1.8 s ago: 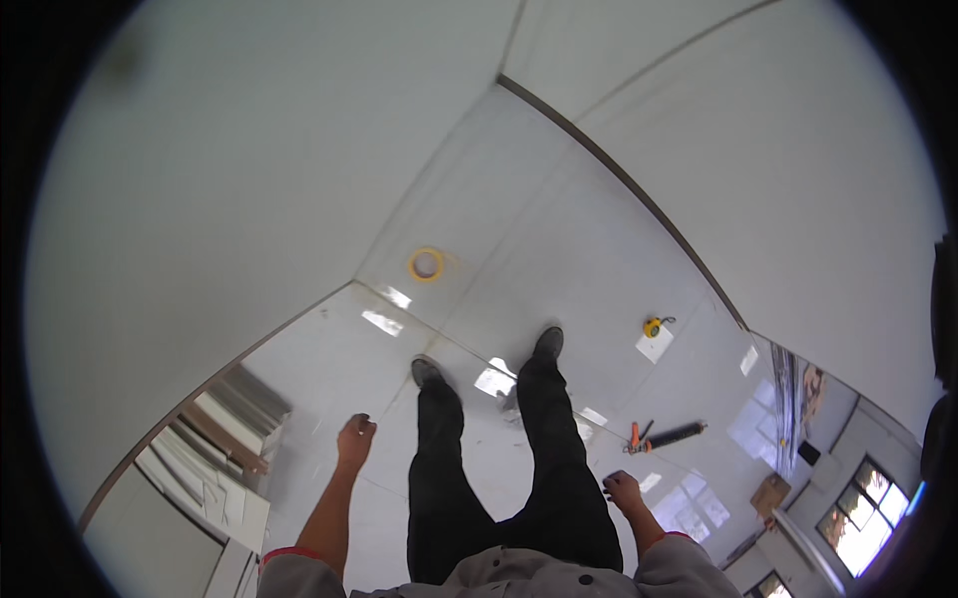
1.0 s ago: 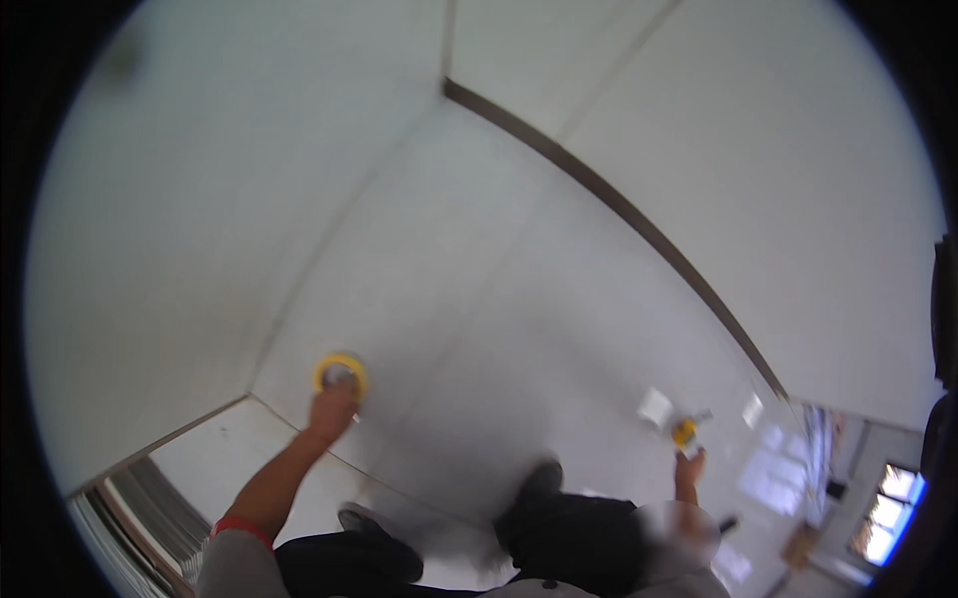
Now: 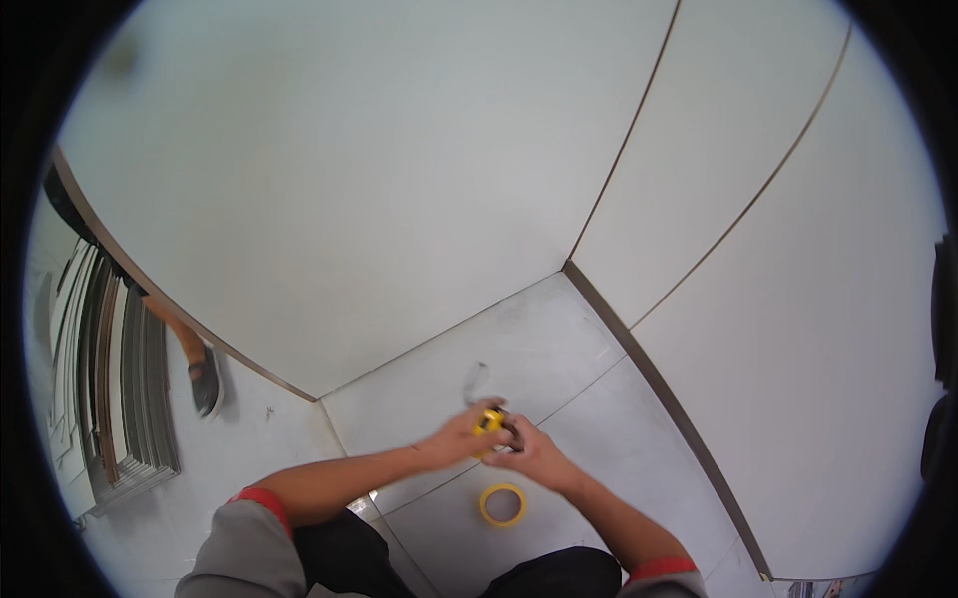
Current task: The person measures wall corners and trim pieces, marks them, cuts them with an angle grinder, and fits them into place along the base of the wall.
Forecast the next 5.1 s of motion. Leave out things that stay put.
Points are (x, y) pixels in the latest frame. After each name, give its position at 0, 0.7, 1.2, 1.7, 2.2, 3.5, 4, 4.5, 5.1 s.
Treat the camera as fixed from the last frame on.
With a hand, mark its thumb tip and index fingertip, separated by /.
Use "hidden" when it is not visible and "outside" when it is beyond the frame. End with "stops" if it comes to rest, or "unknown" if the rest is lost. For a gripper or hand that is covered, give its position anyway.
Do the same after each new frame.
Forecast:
yellow tape measure: (491, 426) (285, 461) (292, 452) (254, 425) (259, 422) (367, 419) (392, 552) (288, 577) (737, 558)
left hand: (505, 438)/(499, 401) (324, 461)/(328, 459) (320, 435)/(318, 444) (267, 405)/(258, 415) (268, 397)/(262, 407) (323, 512)/(344, 501) (346, 563)/(358, 557) outside/(372, 584) (818, 533)/(782, 544)
right hand: (488, 454)/(496, 427) (522, 323)/(527, 328) (392, 389)/(391, 395) (489, 320)/(485, 326) (487, 318)/(484, 322) outside outside unknown

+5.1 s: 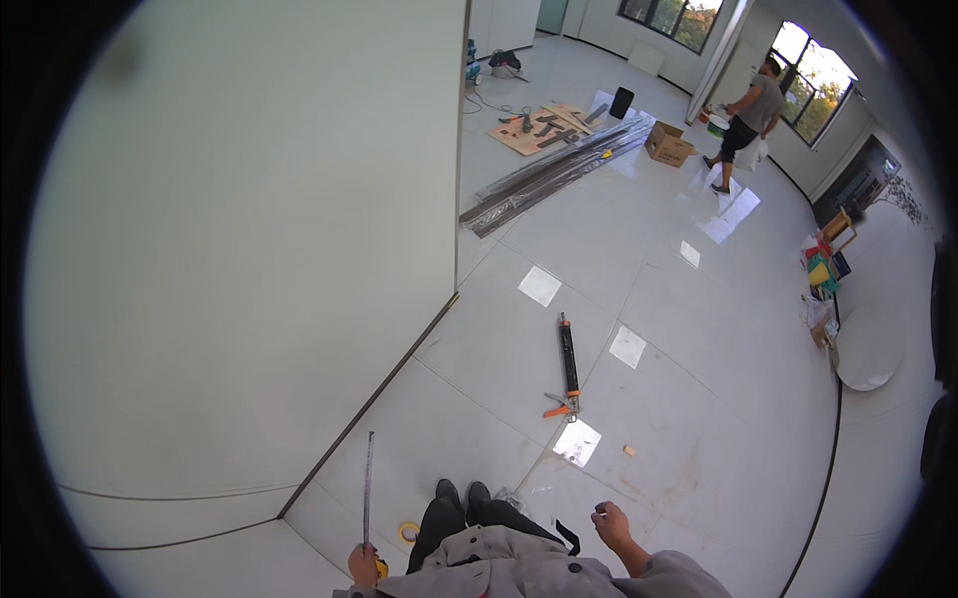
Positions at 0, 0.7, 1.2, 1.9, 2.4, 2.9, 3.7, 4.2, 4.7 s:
yellow tape measure: (379, 568) (399, 446) (439, 316) (492, 278) (566, 230) (576, 167) (620, 149) (617, 125) (637, 125)
left hand: (368, 545)/(373, 553) (402, 417)/(401, 431) (448, 293)/(445, 307) (493, 263)/(491, 275) (566, 218)/(564, 230) (573, 159)/(574, 166) (609, 145)/(614, 150) (608, 121)/(611, 126) (626, 123)/(630, 127)
right hand: (595, 517)/(600, 511) (652, 431)/(652, 432) (657, 386)/(655, 391) (677, 317)/(676, 322) (703, 240)/(700, 244) (688, 191)/(686, 196) (672, 126)/(672, 129) (661, 116)/(661, 118) (639, 105)/(638, 107)

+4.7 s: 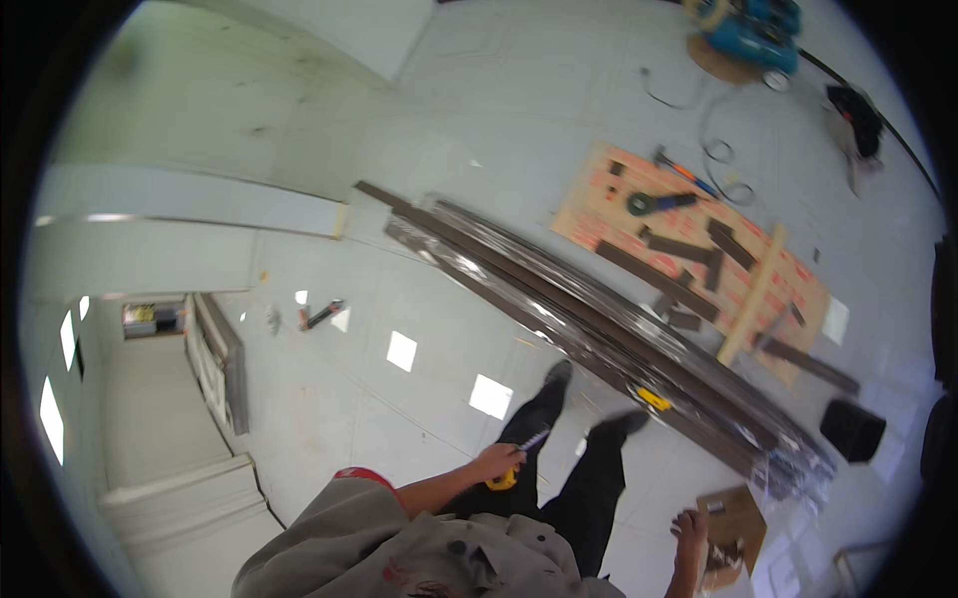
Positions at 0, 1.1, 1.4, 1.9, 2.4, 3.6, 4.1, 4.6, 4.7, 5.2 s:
yellow tape measure: (503, 477) (493, 434) (496, 441) (434, 478) (459, 565) hidden (223, 419) (189, 367) stops
left hand: (521, 451)/(518, 460) (516, 410)/(512, 419) (521, 419)/(517, 426) (435, 453)/(443, 458) (442, 548)/(454, 550) (303, 470)/(309, 469) (221, 412)/(225, 412) (188, 358)/(191, 358) (187, 351)/(190, 351) (187, 356)/(191, 359)
right hand: (685, 517)/(682, 513) (645, 540)/(643, 536) (653, 552)/(650, 548) (699, 477)/(700, 478) (561, 335)/(569, 336) (241, 320)/(246, 319) (232, 332)/(236, 330) (186, 352)/(190, 352) (187, 348)/(190, 349) (184, 270)/(185, 272)

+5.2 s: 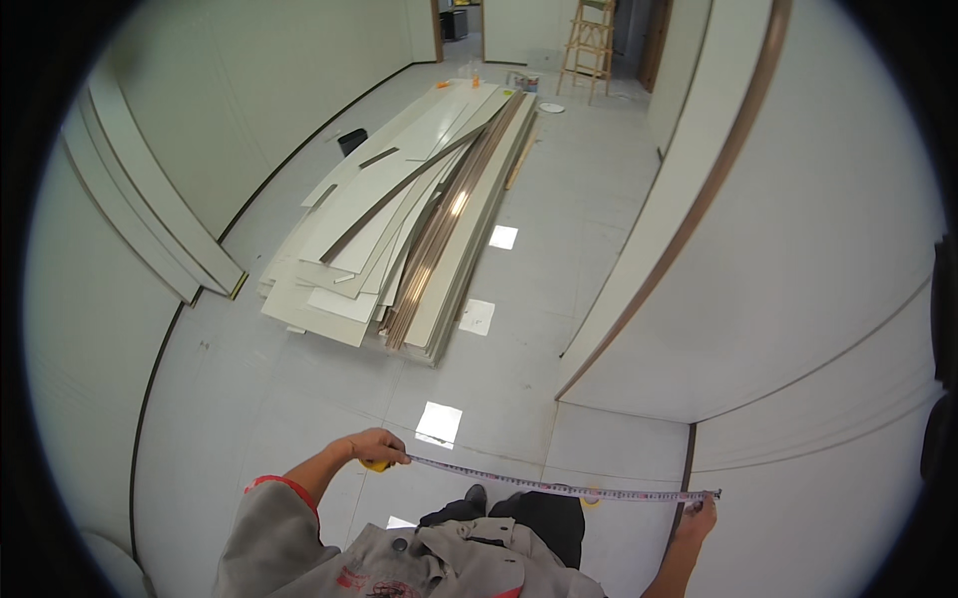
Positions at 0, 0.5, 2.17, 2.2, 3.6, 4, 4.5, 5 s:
yellow tape measure: (376, 462) (432, 450) (303, 302) (300, 302) (329, 278) (332, 276) (315, 278) hidden
long dark brown baseboard strip: (400, 187) (400, 187) (400, 187) (400, 187) (400, 187) (389, 197) (379, 186) (358, 218)
left hand: (410, 462)/(400, 465) (465, 440)/(453, 446) (311, 289)/(312, 296) (306, 289)/(308, 296) (323, 266)/(328, 270) (324, 265)/(330, 267) (309, 266)/(319, 269) (238, 317)/(250, 335)
right hand: (712, 494)/(704, 497) (611, 426)/(610, 431) (447, 350)/(446, 361) (438, 355)/(437, 366) (412, 338)/(413, 350) (421, 344)/(422, 353) (391, 273)/(398, 281) (364, 221)/(366, 226)

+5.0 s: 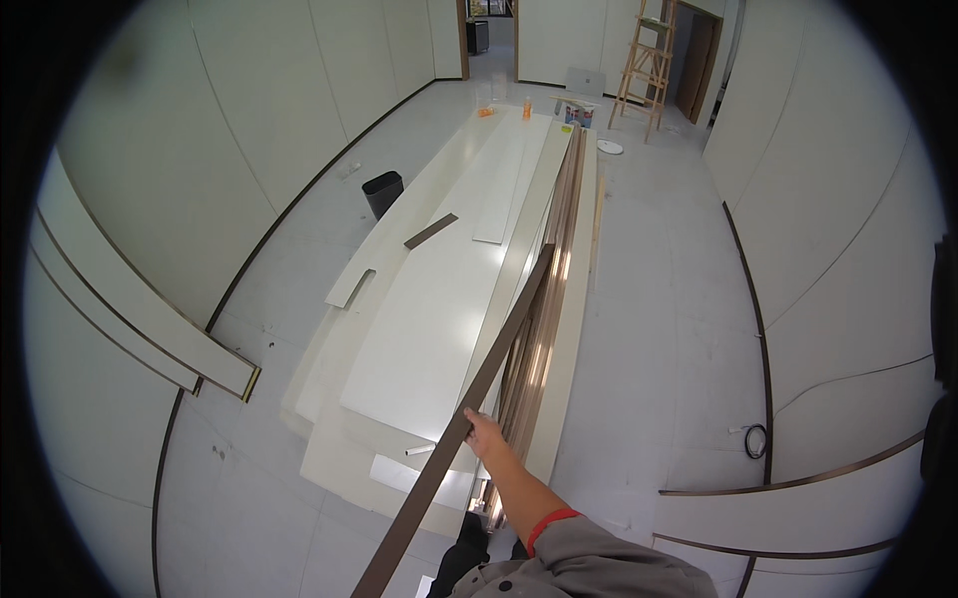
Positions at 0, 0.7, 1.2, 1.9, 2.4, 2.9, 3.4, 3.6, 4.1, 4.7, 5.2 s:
yellow tape measure: hidden hidden hidden (411, 583) outside outside outside outside (562, 540) (700, 470) (729, 327)
long dark brown baseboard strip: (461, 423) (429, 526) (437, 508) (786, 485) outside outside outside outside outside (748, 463) (756, 313)
left hand: outside outside (293, 586)/(301, 592) (397, 568)/(407, 576) (480, 585)/(475, 586) outside outside outside (579, 512)/(568, 506) (722, 465)/(716, 463) (747, 329)/(740, 328)
right hand: (463, 413)/(462, 413) (418, 496)/(420, 489) (431, 541)/(417, 512) outside outside outside (749, 595)/(747, 590) (765, 596)/(761, 593) outside (741, 554)/(749, 545) (719, 450)/(715, 454)

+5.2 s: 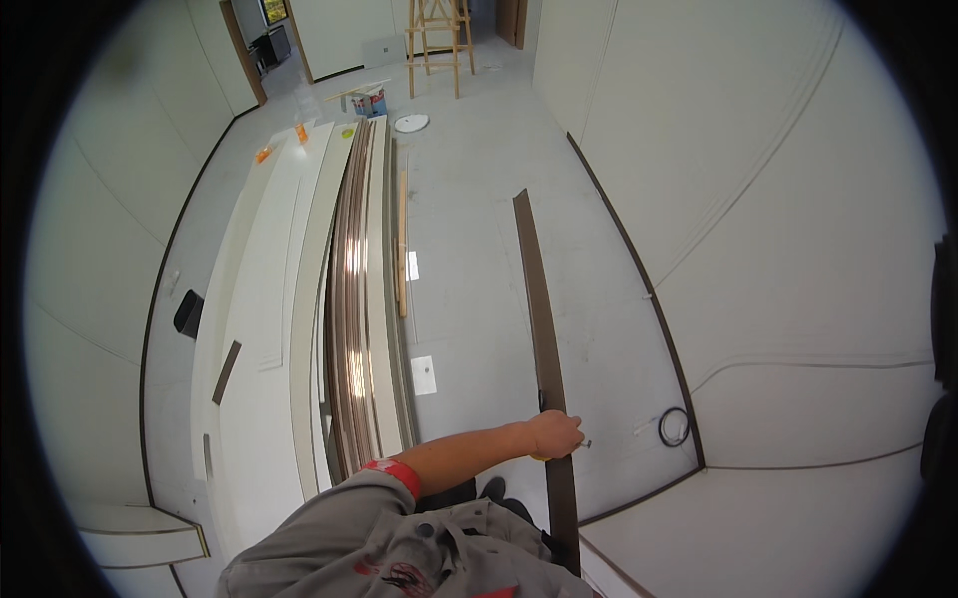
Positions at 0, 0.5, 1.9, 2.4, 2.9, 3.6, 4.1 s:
yellow tape measure: (542, 454) (468, 251) (432, 66) (452, 49) (467, 36) (509, 44) (524, 62)
long dark brown baseboard strip: (560, 478) (532, 300) (546, 92) (544, 76) (531, 64) (523, 60) (529, 88)
left hand: (573, 449)/(565, 443) (493, 235)/(489, 243) (435, 61)/(433, 66) (431, 62)/(429, 65) (474, 36)/(473, 38) (516, 47)/(520, 49) (527, 65)/(527, 66)
right hand: (563, 591)/(565, 585) (533, 386)/(537, 390) (547, 92)/(549, 95) (542, 73)/(542, 75) (530, 63)/(530, 64) (522, 53)/(523, 54) (523, 60)/(526, 62)

